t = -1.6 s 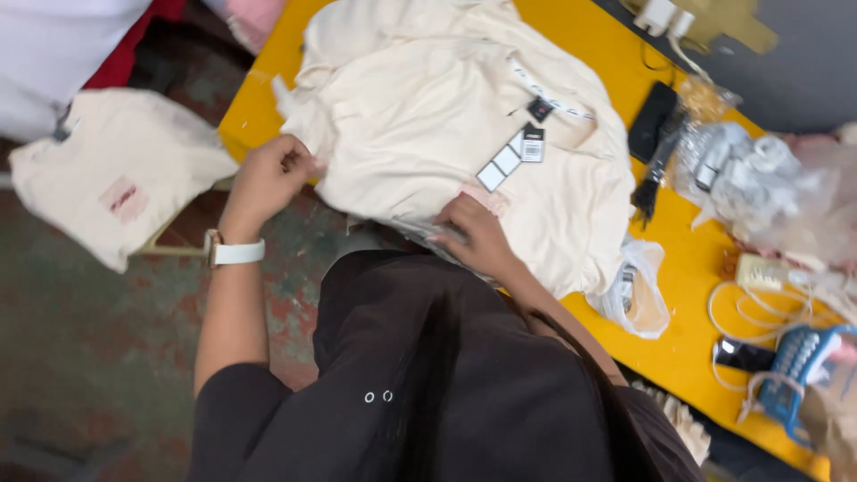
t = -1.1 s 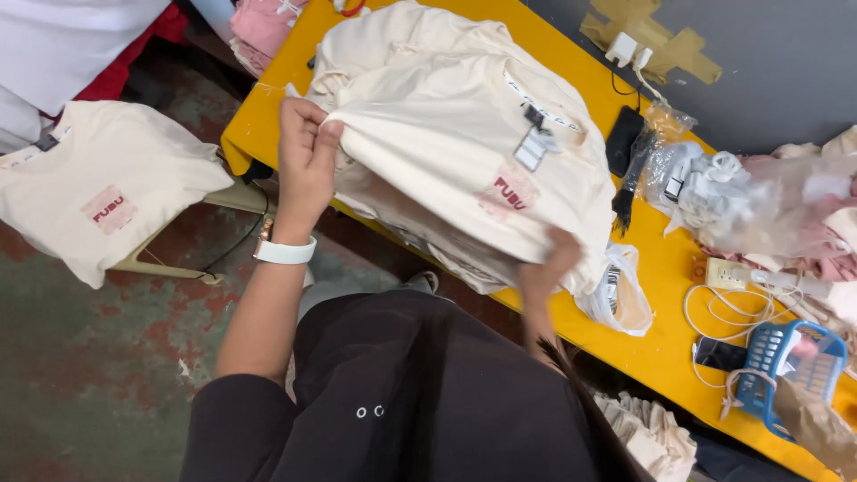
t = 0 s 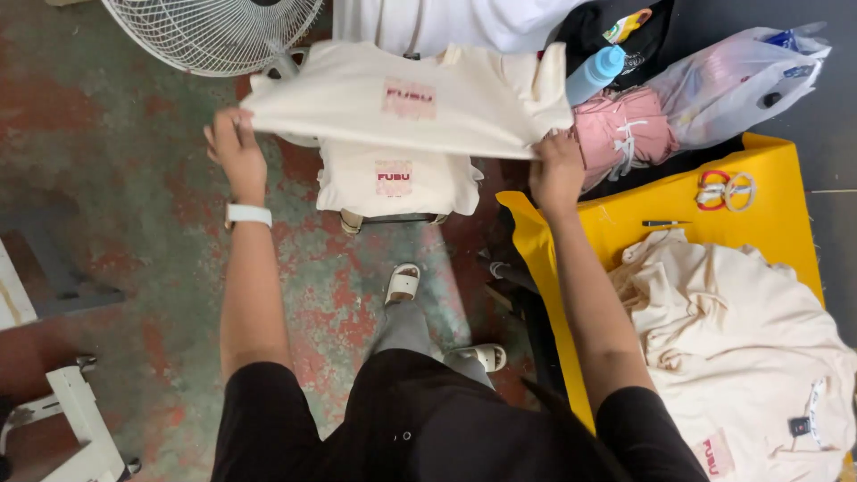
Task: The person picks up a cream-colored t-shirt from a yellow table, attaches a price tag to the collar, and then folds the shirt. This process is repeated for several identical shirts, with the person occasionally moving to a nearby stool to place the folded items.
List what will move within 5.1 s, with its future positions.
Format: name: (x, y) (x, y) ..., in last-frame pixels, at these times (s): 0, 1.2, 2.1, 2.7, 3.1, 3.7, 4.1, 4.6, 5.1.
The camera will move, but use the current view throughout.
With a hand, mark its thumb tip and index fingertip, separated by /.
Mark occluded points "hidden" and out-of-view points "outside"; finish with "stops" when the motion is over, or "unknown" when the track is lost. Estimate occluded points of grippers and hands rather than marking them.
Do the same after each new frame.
cream FUBU t-shirt: (408, 96) (503, 209) (503, 209) (503, 209) (503, 209) (503, 209) (503, 209) (503, 209) hidden
cream FUBU t-shirt: (757, 395) (751, 449) outside (739, 414) stops
left hand: (243, 118)/(249, 120) (737, 371)/(743, 364) outside outside outside outside outside outside outside
right hand: (536, 157)/(535, 153) outside outside outside outside outside outside outside outside

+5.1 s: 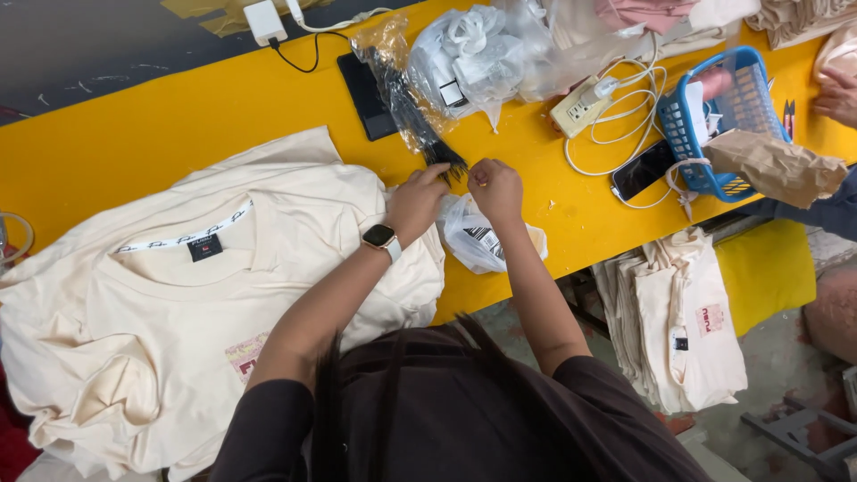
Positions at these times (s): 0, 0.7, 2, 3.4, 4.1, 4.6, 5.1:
small barcode price tag: hidden hidden hidden hidden (430, 232) (421, 292) (334, 357)
long black tag with white squares: hidden (446, 91) (519, 163) (523, 167) (519, 156) (410, 345) (305, 414)
thin black tag string: hidden hidden hidden hidden hidden (440, 251) (376, 262)
left hand: (442, 194)/(445, 195) (443, 174)/(453, 177) (440, 229)/(445, 233) (480, 217)/(484, 220) (425, 218)/(417, 210) (422, 270)/(415, 265) (341, 332)/(333, 330)
right hand: (470, 179)/(471, 175) (452, 99)/(452, 92) (486, 180)/(488, 174) (434, 185)/(427, 173) (517, 155)/(530, 142) (454, 245)/(444, 233) (390, 251)/(386, 242)

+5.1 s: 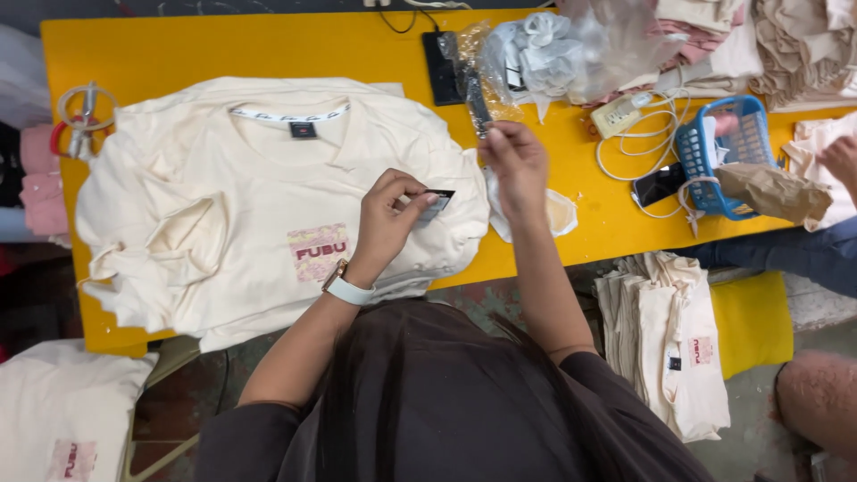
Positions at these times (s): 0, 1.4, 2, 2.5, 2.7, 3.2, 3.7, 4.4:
small barcode price tag: (435, 204) hidden (293, 176) (312, 173) stops
long black tag with white squares: (428, 213) hidden (275, 201) (294, 196) (294, 196) (294, 196) (294, 196) (300, 178)
thin black tag string: (471, 150) hidden (321, 142) (321, 140) (318, 143) (321, 143) (320, 142) (291, 138)
left hand: (436, 196)/(428, 195) (305, 202)/(299, 210) (292, 168)/(282, 164) (297, 136)/(298, 135) (302, 138)/(303, 136) (301, 137)/(303, 134) (304, 140)/(302, 138) (350, 190)/(354, 189)
right hand: (488, 140)/(486, 133) (318, 199)/(315, 196) (330, 122)/(332, 115) (329, 137)/(325, 119) (318, 136)/(312, 120) (325, 149)/(325, 115) (322, 151)/(320, 125) (272, 129)/(272, 117)

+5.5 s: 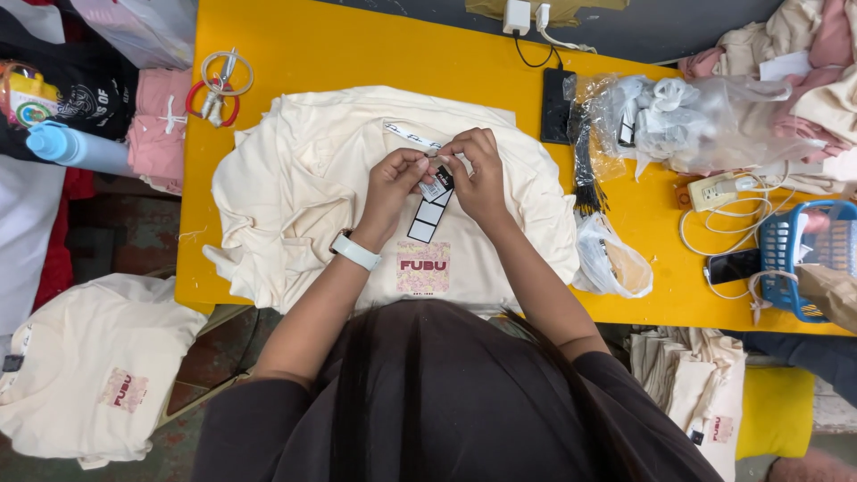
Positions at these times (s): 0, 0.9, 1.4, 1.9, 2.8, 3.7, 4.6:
cream FUBU t-shirt: (399, 214) (391, 216) (397, 216) (367, 275) (145, 463) (18, 444) (146, 442)
small barcode price tag: (435, 185) (436, 198) (440, 193) (392, 247) hidden hidden hidden
long black tag with white squares: (428, 214) (425, 221) (429, 223) (407, 284) hidden hidden hidden
thin black tag string: (434, 158) (435, 183) hidden hidden hidden hidden hidden
left hand: (425, 161)/(429, 158) (262, 283)/(256, 286) (269, 281)/(254, 282) (170, 443)/(141, 426) outside (158, 424)/(177, 410) outside
right hand: (441, 151)/(440, 153) (450, 233)/(451, 230) (539, 292)/(554, 293) (463, 311)/(467, 314) (262, 319)/(261, 316) outside (154, 311)/(135, 295)

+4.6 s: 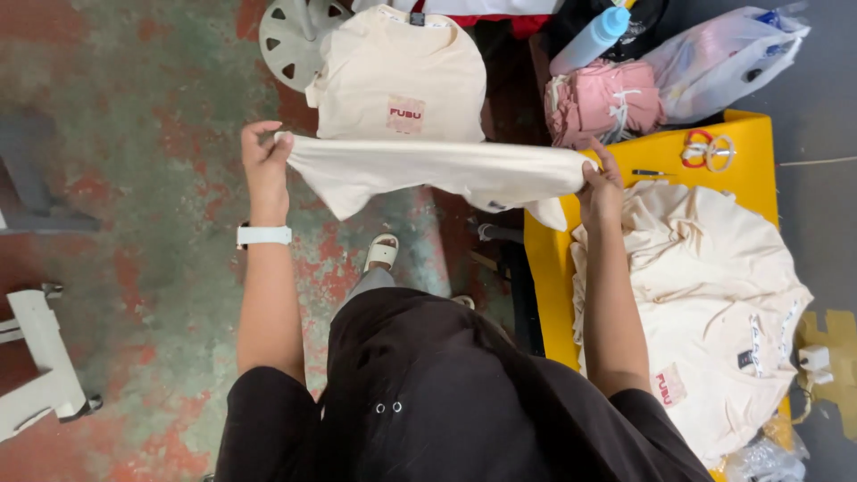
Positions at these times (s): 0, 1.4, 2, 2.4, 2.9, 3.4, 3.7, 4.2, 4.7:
cream FUBU t-shirt: (435, 171) (405, 154) outside (400, 75) (400, 75) (400, 75) (400, 75) (400, 75) (397, 89)
left hand: (292, 141)/(281, 127) (284, 76)/(270, 60) (284, 9)/(282, 2) (304, 96)/(300, 86) outside outside outside outside (327, 132)/(316, 131)
right hand: (582, 161)/(589, 142) (547, 102)/(554, 94) (559, 76)/(565, 73) (464, 223)/(468, 219) (489, 260)/(486, 264) (450, 165)/(454, 169) (463, 212)/(470, 219) (445, 185)/(448, 190) (466, 143)/(477, 148)

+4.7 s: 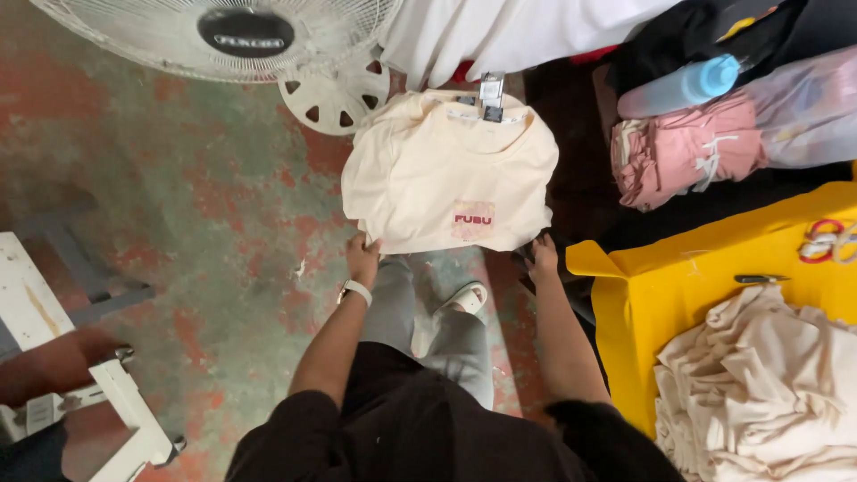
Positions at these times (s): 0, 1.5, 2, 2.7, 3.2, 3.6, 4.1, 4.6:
cream FUBU t-shirt: (451, 177) (535, 103) (491, 165) stops
left hand: (380, 239)/(368, 237) (343, 123)/(311, 91) (401, 319)/(400, 294) outside outside outside outside outside
right hand: (533, 238)/(545, 235) (716, 156)/(721, 147) (531, 383)/(535, 369) outside outside unknown

